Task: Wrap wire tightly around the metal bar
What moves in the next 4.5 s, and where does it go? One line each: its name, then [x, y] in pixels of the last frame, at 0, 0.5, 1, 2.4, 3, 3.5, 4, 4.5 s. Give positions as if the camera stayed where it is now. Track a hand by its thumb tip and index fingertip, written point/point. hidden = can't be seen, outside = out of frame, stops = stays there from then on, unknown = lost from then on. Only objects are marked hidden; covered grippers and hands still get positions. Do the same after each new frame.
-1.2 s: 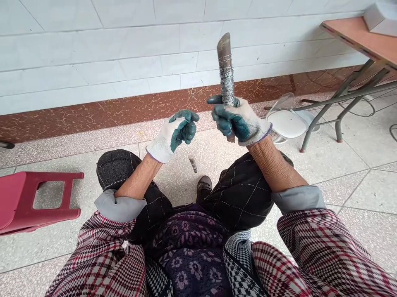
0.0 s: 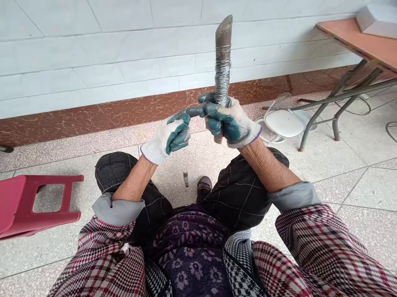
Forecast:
thick bar wrapped with silver wire: [222, 79] [222, 84] [223, 80] [206, 97] [203, 106] [204, 106] [202, 106] [201, 109]
thin small rod: [185, 178] [178, 164] [191, 167] [179, 160] [182, 168] [180, 166] [184, 169] [185, 169]
thin silver wire strand: [189, 116] [197, 124] [187, 120] [192, 121] [191, 130] [185, 125] [181, 129] [181, 133]
left hand: [192, 119]/[193, 121] [194, 124]/[190, 131] [184, 116]/[187, 123] [190, 119]/[193, 108] [189, 132]/[190, 127] [180, 124]/[179, 125] [175, 129]/[180, 119] [177, 135]/[179, 128]
right hand: [202, 107]/[202, 100] [203, 105]/[210, 109] [208, 106]/[209, 102] [194, 121]/[200, 121] [196, 128]/[200, 129] [197, 130]/[200, 129] [198, 134]/[201, 132] [199, 134]/[201, 134]

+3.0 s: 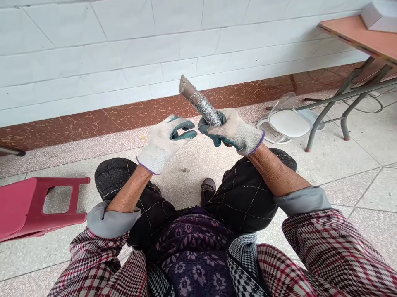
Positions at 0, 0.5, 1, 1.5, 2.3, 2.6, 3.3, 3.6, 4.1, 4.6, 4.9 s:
thick bar wrapped with silver wire: [205, 109] [206, 109] [205, 109] [204, 111] [200, 116] [204, 112] [207, 108] [205, 111] [206, 107] [219, 92] [218, 97]
thin small rod: [185, 170] [184, 168] [188, 171] [188, 171] [190, 172] [187, 170] [188, 170] [188, 172] [187, 171] [194, 170] [193, 176]
thin silver wire strand: [194, 132] [188, 127] [184, 132] [184, 135] [184, 138] [184, 140] [185, 139] [185, 138] [178, 129] [198, 138] [190, 134]
left hand: [192, 134]/[193, 129] [183, 126]/[182, 128] [179, 132]/[183, 122] [180, 138]/[182, 131] [180, 137]/[183, 130] [177, 144]/[187, 132] [180, 143]/[186, 127] [179, 144]/[185, 137] [173, 130]/[176, 133] [199, 142]/[201, 137] [190, 138]/[193, 135]
right hand: [199, 131]/[203, 131] [200, 132]/[203, 131] [201, 136]/[204, 134] [202, 136]/[204, 136] [199, 137]/[201, 135] [200, 138]/[204, 136] [200, 135]/[202, 134] [198, 136]/[202, 137] [200, 133]/[204, 132] [203, 119]/[208, 117] [203, 116]/[203, 112]

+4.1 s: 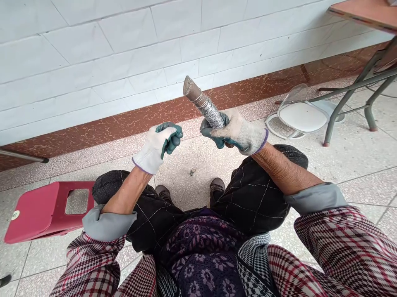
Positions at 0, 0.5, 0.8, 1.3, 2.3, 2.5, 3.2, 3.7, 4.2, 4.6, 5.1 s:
thick bar wrapped with silver wire: [207, 109] [218, 94] [218, 98] [221, 96] [242, 83] [236, 86] [251, 86] [242, 89] [249, 80] [254, 80] [258, 79]
thin small rod: [192, 172] [199, 171] [198, 177] [190, 175] [178, 184] [176, 191] [186, 196] [187, 196] stops
thin silver wire strand: [181, 132] [201, 140] [193, 136] [194, 134] [170, 149] [192, 147] [187, 124] [175, 114] [181, 125] [173, 126] [202, 138]
left hand: [177, 133]/[179, 135] [202, 143]/[205, 138] [193, 140]/[196, 136] [191, 137]/[196, 135] [167, 156]/[171, 146] [189, 157]/[192, 143] [185, 122]/[185, 123] [177, 114]/[179, 108] [181, 121]/[180, 126] [168, 126]/[178, 124] [204, 141]/[208, 124]
right hand: [203, 134]/[207, 133] [205, 121]/[210, 118] [204, 118]/[205, 114] [203, 114]/[212, 114] [223, 97]/[223, 98] [219, 101]/[217, 101] [231, 117]/[226, 115] [224, 114]/[227, 125] [228, 103]/[232, 117] [233, 101]/[239, 114] [240, 95]/[244, 107]

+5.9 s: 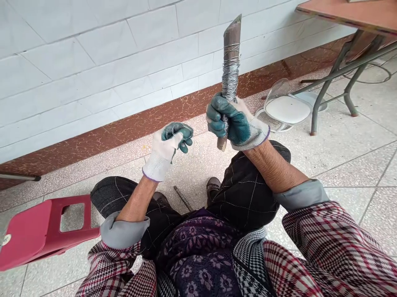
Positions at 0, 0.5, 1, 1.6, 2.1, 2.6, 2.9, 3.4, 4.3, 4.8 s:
thick bar wrapped with silver wire: [230, 83] [240, 77] [236, 78] [222, 85] [219, 90] [213, 95] [211, 97] [229, 86] [212, 98] [211, 95]
thin silver wire strand: [184, 134] [195, 138] [179, 129] [181, 134] [186, 142] [181, 139] [189, 151] [188, 147] [180, 130] [174, 140]
left hand: [187, 132]/[188, 134] [199, 141]/[203, 130] [181, 123]/[181, 125] [183, 135]/[184, 128] [188, 140]/[189, 135] [183, 136]/[185, 138] [191, 155]/[193, 158] [190, 148]/[195, 147] [182, 134]/[185, 124] [174, 144]/[175, 144]
right hand: [213, 102]/[222, 113] [221, 96]/[230, 107] [216, 107]/[227, 117] [205, 101]/[217, 108] [203, 109]/[214, 115] [200, 113]/[211, 121] [198, 116]/[208, 121] [212, 102]/[225, 113] [194, 121]/[202, 129] [193, 118]/[203, 128]

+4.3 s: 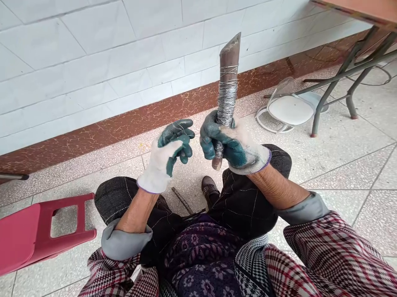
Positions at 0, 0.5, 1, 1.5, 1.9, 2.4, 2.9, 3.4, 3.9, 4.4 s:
thick bar wrapped with silver wire: [226, 100] [227, 96] [216, 107] [190, 126] [174, 129] [170, 116] [187, 101] [197, 91] [233, 55] [248, 47]
thin silver wire strand: [185, 135] [179, 146] [166, 147] [123, 166] [132, 177] [132, 154] [163, 117] [192, 97] [185, 116] [198, 132]
left hand: [187, 139]/[190, 127] [177, 150]/[179, 151] [168, 144]/[168, 147] [129, 160]/[133, 162] [134, 176]/[131, 177] [133, 150]/[132, 156] [163, 118]/[163, 112] [192, 98]/[194, 93] [189, 122]/[193, 116] [203, 131]/[210, 122]
right hand: [203, 126]/[210, 134] [204, 124]/[212, 134] [190, 137]/[201, 146] [174, 155]/[187, 157] [162, 147]/[176, 149] [161, 132]/[179, 136] [175, 120]/[181, 119] [179, 116]/[189, 118] [203, 87]/[211, 93] [207, 83]/[219, 86]

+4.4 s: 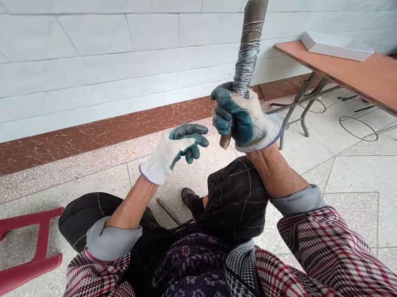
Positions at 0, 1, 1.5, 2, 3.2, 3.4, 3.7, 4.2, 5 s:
thick bar wrapped with silver wire: [244, 73] [259, 80] [207, 118] [222, 105] [215, 111] stops
thin silver wire strand: [197, 139] [194, 137] [193, 143] [193, 137] [193, 142] [193, 143] [194, 142] [192, 142] [176, 133]
left hand: [201, 139]/[206, 131] [198, 139]/[203, 143] [193, 140]/[192, 139] [188, 145]/[189, 144] [195, 145]/[189, 144] [194, 145]/[188, 141] [187, 144]/[190, 141] [190, 147]/[193, 137] [172, 126]/[176, 120]
right hand: [210, 96]/[217, 100] [224, 106]/[226, 110] [198, 143]/[201, 136] [199, 141]/[203, 143] [197, 145]/[204, 146] [198, 144]/[207, 149] [198, 149]/[204, 152] [197, 141]/[202, 146] [194, 152]/[199, 152]

